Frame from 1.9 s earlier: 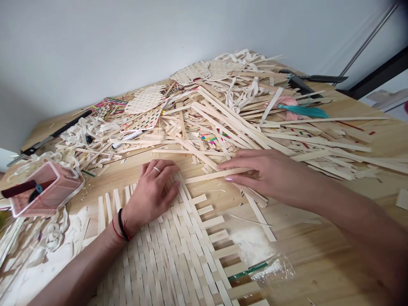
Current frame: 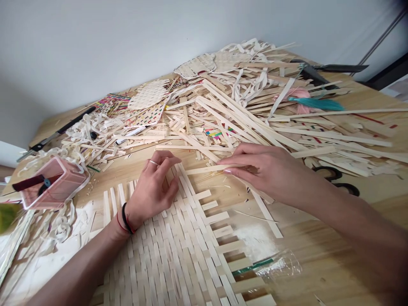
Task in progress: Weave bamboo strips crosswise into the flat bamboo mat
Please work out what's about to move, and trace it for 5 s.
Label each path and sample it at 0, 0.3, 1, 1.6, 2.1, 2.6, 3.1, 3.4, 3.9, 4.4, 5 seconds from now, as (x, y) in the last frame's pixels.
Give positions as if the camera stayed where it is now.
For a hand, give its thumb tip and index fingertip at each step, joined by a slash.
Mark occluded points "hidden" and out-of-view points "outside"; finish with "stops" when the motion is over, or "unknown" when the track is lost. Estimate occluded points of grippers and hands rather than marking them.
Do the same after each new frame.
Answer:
left hand: (175, 176)/(182, 164) (171, 172)/(174, 161) (172, 175)/(174, 158) (173, 178)/(175, 160) (174, 179)/(177, 162) (175, 172)/(173, 166) (171, 177)/(172, 169) (170, 176)/(174, 170) (173, 178)/(176, 165) (179, 177)/(175, 168) (175, 179)/(175, 172)

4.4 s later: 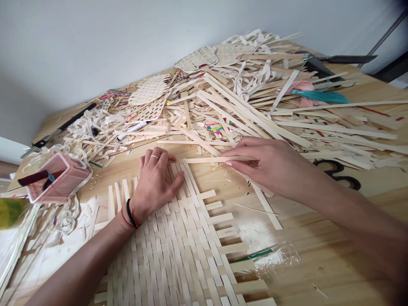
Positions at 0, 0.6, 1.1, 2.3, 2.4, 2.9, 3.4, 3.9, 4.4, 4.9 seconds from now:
left hand: (180, 171)/(176, 163) (176, 173)/(177, 167) (178, 173)/(177, 167) (178, 171)/(174, 164) (178, 172)/(174, 164) (176, 174)/(177, 160) (176, 175)/(183, 163) (173, 174)/(183, 161) (173, 176)/(183, 163) (170, 177)/(183, 167)
right hand: (226, 160)/(217, 159) (227, 159)/(218, 159) (228, 159)/(219, 159) (225, 160)/(217, 159) (226, 160)/(217, 159) (227, 161)/(217, 160) (222, 166)/(214, 165) (222, 163)/(213, 160) (225, 161)/(217, 159) (222, 167)/(213, 165)

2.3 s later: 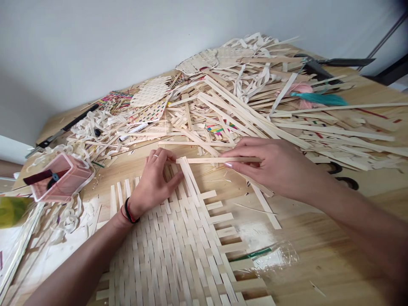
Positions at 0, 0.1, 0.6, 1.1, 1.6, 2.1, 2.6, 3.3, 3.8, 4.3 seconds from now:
flat bamboo strip: (217, 160) (216, 160) (216, 161) (216, 166) (216, 162) (217, 161) (215, 166) stops
left hand: (178, 172)/(175, 164) (178, 172)/(175, 164) (177, 174)/(178, 161) (177, 176)/(184, 163) (174, 175)/(183, 162) (174, 176)/(184, 164) (171, 177)/(184, 167) (169, 176)/(182, 168) (165, 172)/(176, 165) (167, 172)/(177, 163)
right hand: (225, 161)/(217, 160) (226, 160)/(217, 160) (227, 162)/(217, 161) (222, 167)/(214, 166) (222, 164)/(213, 161) (225, 161)/(217, 160) (222, 168)/(213, 165) (223, 172)/(213, 169) (222, 170)/(213, 167) (221, 168)/(213, 168)

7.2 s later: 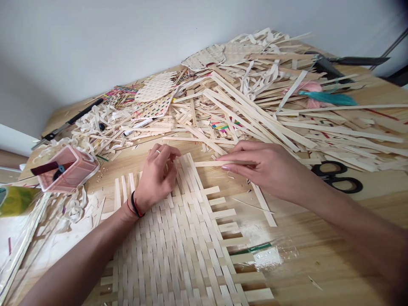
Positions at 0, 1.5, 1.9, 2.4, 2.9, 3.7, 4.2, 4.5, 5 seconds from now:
flat bamboo strip: (214, 163) (209, 167) (206, 169) (206, 172) (206, 176) (205, 177) (201, 183) (203, 184) (208, 173)
woven bamboo mat: (178, 244) (174, 247) (167, 250) (162, 253) (160, 256) (161, 254) (162, 254) (163, 253) (172, 244)
left hand: (171, 168)/(180, 161) (175, 163)/(181, 163) (174, 164)/(181, 164) (176, 165)/(181, 166) (183, 172)/(182, 167) (181, 165)/(178, 162) (182, 167)/(179, 162) (182, 167)/(179, 164) (176, 157)/(174, 157)
right hand: (222, 165)/(213, 162) (220, 164)/(210, 164) (217, 169)/(207, 167) (218, 171)/(206, 170) (218, 174)/(207, 173) (216, 177)/(204, 177) (208, 184)/(197, 181) (211, 185)/(201, 184) (217, 172)/(206, 172)

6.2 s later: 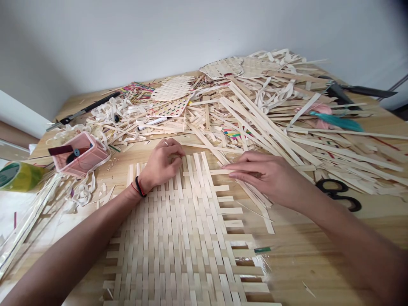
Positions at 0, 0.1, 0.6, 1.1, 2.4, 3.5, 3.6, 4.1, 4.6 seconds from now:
left hand: (177, 160)/(184, 161) (177, 159)/(185, 161) (177, 159)/(182, 162) (179, 159)/(183, 163) (185, 161)/(179, 157) (184, 163)/(186, 160) (184, 164)/(186, 160) (181, 165)/(186, 158) (186, 157)/(182, 155)

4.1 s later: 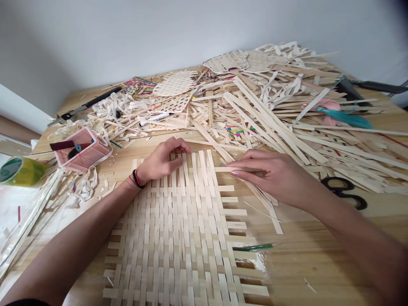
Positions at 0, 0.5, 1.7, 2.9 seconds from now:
left hand: (183, 161)/(189, 155) (189, 154)/(185, 151) stops
right hand: (233, 170)/(223, 170) (231, 171)/(223, 169) (219, 180)/(214, 166) (228, 175)/(215, 171)

